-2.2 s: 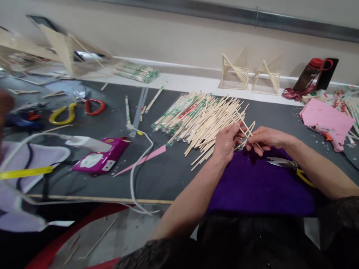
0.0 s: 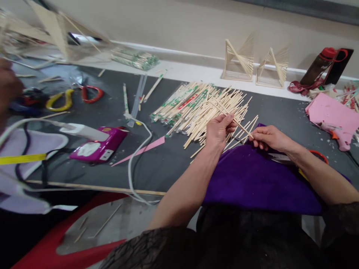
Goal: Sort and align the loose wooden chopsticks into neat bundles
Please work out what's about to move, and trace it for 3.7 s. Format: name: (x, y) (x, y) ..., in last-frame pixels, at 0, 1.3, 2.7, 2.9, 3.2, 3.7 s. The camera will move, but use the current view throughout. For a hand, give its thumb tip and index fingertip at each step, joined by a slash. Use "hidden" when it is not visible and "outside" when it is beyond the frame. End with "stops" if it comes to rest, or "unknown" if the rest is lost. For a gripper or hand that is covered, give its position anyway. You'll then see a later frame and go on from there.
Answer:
wooden chopstick: (233, 120) (239, 122) (249, 122) (254, 108) (276, 68) hidden
left hand: (237, 113)/(232, 119) (239, 115)/(237, 117) (253, 130)/(250, 140) (253, 131)/(252, 139) (263, 145)/(263, 147) (264, 153)/(265, 154)
right hand: (251, 136)/(251, 142) (253, 140)/(255, 144) (247, 123)/(248, 125) (253, 106)/(254, 109) (279, 61)/(280, 66) unknown

